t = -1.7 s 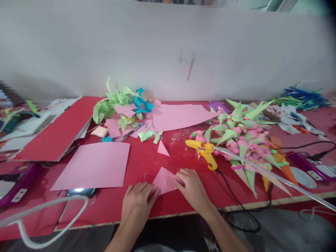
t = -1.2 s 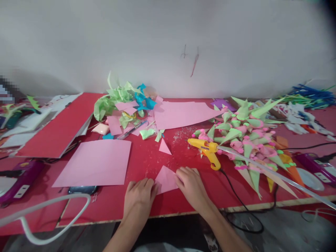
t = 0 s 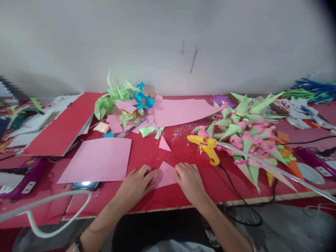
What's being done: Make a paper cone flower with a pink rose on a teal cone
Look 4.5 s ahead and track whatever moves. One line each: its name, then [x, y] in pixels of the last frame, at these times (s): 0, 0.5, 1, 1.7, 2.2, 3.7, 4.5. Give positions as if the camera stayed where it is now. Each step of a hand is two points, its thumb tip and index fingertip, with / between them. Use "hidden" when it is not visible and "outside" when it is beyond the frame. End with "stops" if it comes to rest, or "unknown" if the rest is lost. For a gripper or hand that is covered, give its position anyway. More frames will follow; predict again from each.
small folded pink paper: [166, 175] [165, 176] [166, 174] [165, 175] [167, 176] [172, 172] [162, 198]
left hand: [153, 181]/[158, 171] [151, 190]/[161, 171] [149, 190]/[161, 170] [150, 191]/[161, 170] [150, 191]/[160, 169] [158, 179]/[173, 167] [157, 176]/[160, 176]
right hand: [177, 169]/[177, 176] [177, 169]/[177, 175] [166, 190]/[159, 186] [175, 194]/[166, 187] [193, 189]/[182, 181] [180, 173]/[174, 158] [168, 175]/[171, 186]

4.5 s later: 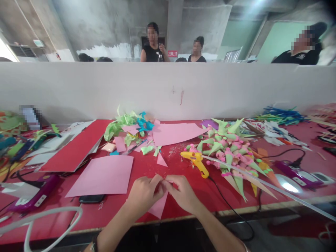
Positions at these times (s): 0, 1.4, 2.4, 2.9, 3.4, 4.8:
small folded pink paper: [160, 203] [153, 195] [158, 176] [153, 183] [153, 176] [158, 151]
left hand: [156, 185]/[158, 186] [150, 186]/[145, 194] [161, 192]/[151, 165] unknown
right hand: [164, 180]/[167, 191] [164, 186]/[165, 192] [161, 181]/[157, 176] [163, 182]/[166, 188] [166, 189]/[159, 175] [157, 156]/[158, 162]

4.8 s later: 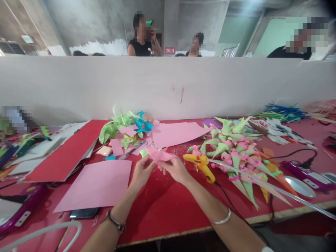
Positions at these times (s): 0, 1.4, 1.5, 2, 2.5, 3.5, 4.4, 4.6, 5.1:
small folded pink paper: [159, 156] [156, 163] [156, 163] [157, 165] [161, 161] [160, 163] [154, 161] [156, 162] [162, 164]
left hand: [156, 162]/[158, 163] [158, 163]/[157, 172] [158, 163]/[157, 171] [160, 164]/[162, 171] [162, 166]/[159, 174] [156, 161]/[153, 170] [149, 158]/[147, 170] [150, 158]/[148, 171] [159, 164]/[157, 170]
right hand: [158, 162]/[160, 168] [164, 160]/[163, 158] [164, 161]/[161, 161] [161, 163]/[164, 174] [166, 158]/[170, 171] [160, 163]/[161, 169] [159, 171]/[154, 162] [159, 167]/[155, 161] [163, 161]/[161, 166]

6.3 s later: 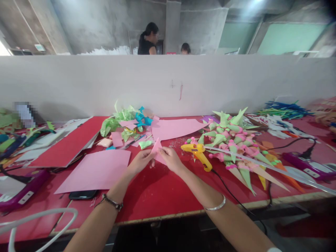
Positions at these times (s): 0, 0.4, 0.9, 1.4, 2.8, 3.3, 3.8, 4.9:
small folded pink paper: [157, 150] [155, 151] [154, 148] [156, 151] [153, 146] [156, 153] [153, 151] [151, 156]
left hand: [158, 152]/[155, 161] [151, 146]/[149, 159] [149, 145]/[149, 158] [151, 148]/[153, 159] [156, 150]/[153, 156] [153, 147]/[150, 161] [154, 149]/[151, 161] [148, 144]/[144, 159]
right hand: [157, 149]/[158, 157] [157, 149]/[157, 157] [160, 152]/[158, 140] [156, 153]/[152, 150] [157, 149]/[159, 154] [157, 150]/[160, 158] [153, 153]/[158, 165] [148, 165]/[149, 172]

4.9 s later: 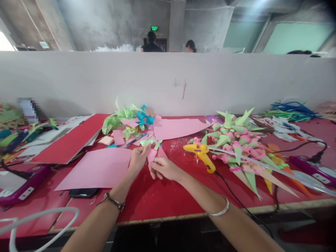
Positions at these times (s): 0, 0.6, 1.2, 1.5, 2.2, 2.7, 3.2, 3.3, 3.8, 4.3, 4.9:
small folded pink paper: [152, 155] [155, 155] [156, 153] [154, 153] [151, 158] [152, 157] [154, 155] [154, 154] [150, 161] [149, 163] [146, 159]
rectangular pink paper sheet: [98, 168] [98, 168] [98, 168] [98, 168] [101, 167] [89, 143] [123, 157] [122, 161] [125, 163] [127, 165] [121, 164]
left hand: [150, 143]/[145, 158] [157, 149]/[153, 159] [156, 150]/[152, 163] [156, 149]/[155, 163] [91, 188]/[106, 166] [77, 153]/[76, 149] [122, 172]/[134, 163] [129, 176]/[138, 169] [136, 178]/[139, 171] [124, 147]/[119, 156] [152, 159]/[149, 164]
right hand: [149, 164]/[151, 171] [148, 165]/[150, 175] [151, 159]/[153, 168] [155, 153]/[155, 161] [153, 156]/[154, 167] [154, 156]/[158, 167] [154, 155]/[157, 166] [155, 154]/[157, 165] [150, 161]/[158, 169] [150, 165]/[156, 169] [150, 165]/[149, 166]

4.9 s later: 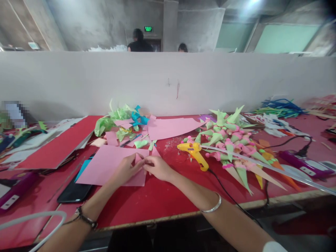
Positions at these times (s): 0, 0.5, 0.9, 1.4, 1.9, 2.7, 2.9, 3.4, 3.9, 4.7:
small folded pink paper: [139, 160] [141, 162] [142, 165] [132, 152] [128, 153] [128, 148] [130, 148] [132, 155] [141, 157] [144, 159]
thin wooden stick: hidden hidden hidden hidden hidden [131, 120] [125, 121] [149, 154] [164, 163] [164, 165]
left hand: [145, 160]/[143, 165] [145, 165]/[145, 157] [144, 169]/[146, 166] [134, 155]/[134, 165] [131, 155]/[133, 161] [130, 151]/[134, 159] [130, 151]/[131, 161] [134, 154]/[127, 162] [139, 157]/[135, 166] [143, 161]/[139, 170]
right hand: [144, 166]/[142, 168] [146, 163]/[144, 162] [146, 160]/[148, 168] [146, 145]/[142, 145] [139, 142]/[140, 138] [129, 119]/[127, 118] [122, 111]/[118, 113] [144, 154]/[147, 157] [145, 162]/[146, 167] [145, 167]/[144, 160]

